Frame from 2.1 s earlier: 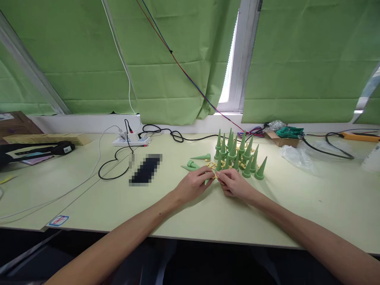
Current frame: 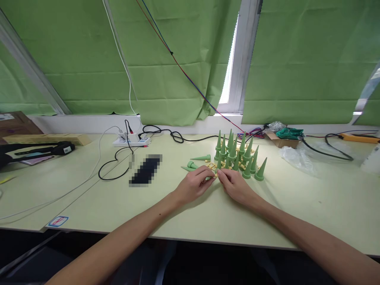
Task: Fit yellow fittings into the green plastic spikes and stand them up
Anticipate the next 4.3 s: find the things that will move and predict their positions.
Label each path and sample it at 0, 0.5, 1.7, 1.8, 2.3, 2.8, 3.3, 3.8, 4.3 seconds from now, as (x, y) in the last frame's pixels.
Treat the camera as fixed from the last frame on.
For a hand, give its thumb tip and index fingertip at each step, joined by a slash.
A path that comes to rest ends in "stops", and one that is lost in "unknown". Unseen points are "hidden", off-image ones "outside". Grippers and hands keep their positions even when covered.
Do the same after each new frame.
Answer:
green plastic spike: (208, 179) (208, 180) (212, 179) (212, 179) (214, 179) (215, 173) (201, 143) (209, 152) (210, 152)
small yellow fitting: (216, 174) (216, 175) hidden hidden hidden hidden (206, 146) hidden hidden
left hand: (213, 179)/(216, 180) (213, 180)/(216, 181) (218, 189)/(218, 176) (219, 189)/(218, 176) (220, 189)/(221, 178) (213, 179)/(214, 178) (206, 148)/(202, 150) (212, 150)/(205, 154) (213, 154)/(207, 156)
right hand: (217, 170)/(226, 182) (218, 171)/(228, 182) (214, 179)/(213, 179) (214, 179)/(213, 180) (216, 178)/(215, 179) (220, 170)/(221, 173) (211, 183)/(221, 194) stops

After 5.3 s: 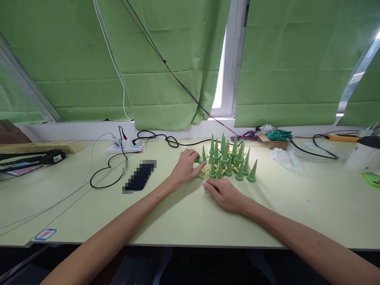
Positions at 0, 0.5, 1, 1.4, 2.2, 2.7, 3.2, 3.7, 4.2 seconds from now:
green plastic spike: (197, 160) (203, 179) (204, 169) (201, 168) (202, 171) (201, 177) stops
left hand: (205, 163)/(201, 162) (210, 184)/(210, 175) (209, 177)/(201, 158) (205, 167)/(203, 172) (206, 171)/(208, 171) (206, 177)/(200, 182) (205, 186)/(202, 184) (199, 172)/(202, 169) (196, 171)/(203, 170)
right hand: (205, 184)/(214, 194) (208, 177)/(207, 179) (210, 173)/(211, 174) (209, 177)/(212, 174) (207, 180)/(208, 175) (208, 184)/(207, 178) (210, 185)/(207, 183) stops

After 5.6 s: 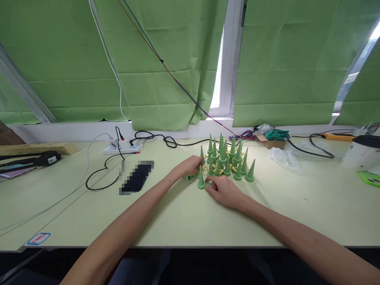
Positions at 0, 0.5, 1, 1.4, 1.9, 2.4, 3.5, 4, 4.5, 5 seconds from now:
green plastic spike: (201, 180) (201, 180) (201, 180) (201, 180) (201, 180) (201, 180) (196, 176) (194, 174) (196, 178) (196, 179)
small yellow fitting: hidden (195, 159) (205, 179) (209, 180) (210, 172) (210, 175) (208, 177) (205, 175) (205, 179) (204, 181)
left hand: (195, 169)/(200, 170) (192, 159)/(193, 162) (199, 181)/(206, 179) (202, 185)/(208, 184) (194, 177)/(198, 179) (197, 179)/(201, 184) (202, 175)/(202, 175) (200, 171)/(199, 176) (202, 175)/(199, 180) (203, 177)/(200, 181)
right hand: (209, 187)/(205, 185) (208, 185)/(205, 184) (205, 182)/(204, 187) (205, 181)/(209, 189) (209, 172)/(215, 184) (208, 175)/(208, 181) (206, 178)/(213, 184) (207, 178)/(213, 187) (205, 181)/(211, 191) (205, 182)/(214, 193)

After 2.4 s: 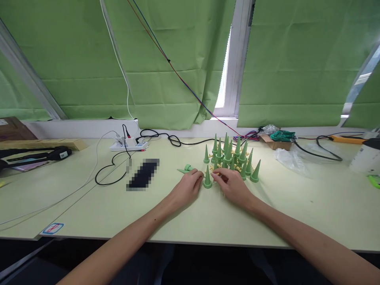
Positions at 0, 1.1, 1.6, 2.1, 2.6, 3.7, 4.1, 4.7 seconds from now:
green plastic spike: (207, 178) (202, 173) (201, 172) (202, 175) (203, 176) (205, 178) (205, 177) (199, 173)
small yellow fitting: (215, 173) (212, 175) (210, 174) (209, 177) (209, 179) (210, 182) (209, 180) (207, 176)
left hand: (202, 177)/(205, 182) (207, 173)/(207, 173) (205, 169)/(203, 174) (207, 173)/(204, 178) (208, 175)/(205, 179) (209, 181)/(208, 184) (209, 179)/(206, 183) (205, 170)/(203, 174)
right hand: (213, 174)/(212, 179) (211, 177)/(217, 183) (212, 176)/(218, 185) (210, 179)/(215, 189) (210, 180)/(218, 191) (210, 184)/(214, 194) (210, 182)/(214, 191) (212, 180)/(207, 176)

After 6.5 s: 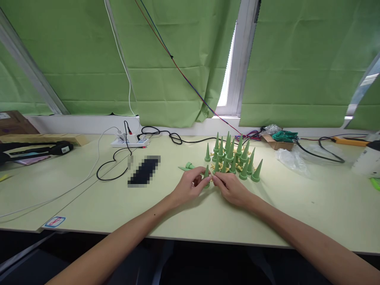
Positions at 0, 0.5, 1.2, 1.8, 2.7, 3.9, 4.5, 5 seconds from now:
green plastic spike: (207, 176) (209, 172) (211, 183) (212, 176) (211, 176) (212, 175) (210, 178) (208, 175)
left hand: (211, 178)/(208, 180) (207, 173)/(207, 165) (211, 175)/(208, 173) (203, 167)/(204, 175) (210, 176)/(206, 184) (208, 171)/(205, 185) (214, 181)/(209, 178) (213, 178)/(206, 177)
right hand: (214, 177)/(221, 188) (217, 169)/(221, 181) (216, 171)/(223, 183) (219, 168)/(224, 180) (217, 171)/(223, 184) (218, 168)/(222, 181) (216, 171)/(222, 186) (216, 171)/(222, 185)

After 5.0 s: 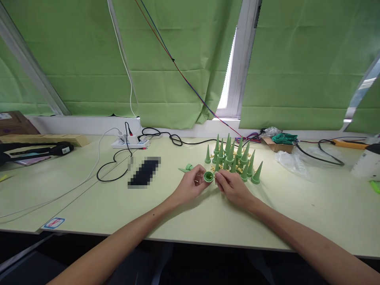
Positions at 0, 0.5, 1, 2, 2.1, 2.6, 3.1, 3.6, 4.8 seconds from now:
left hand: (213, 180)/(206, 179) (208, 168)/(207, 184) (212, 180)/(208, 183) (207, 172)/(205, 178) (207, 170)/(204, 183) (208, 172)/(204, 184) (212, 182)/(210, 176) (213, 177)/(209, 185) (212, 183)/(208, 186)

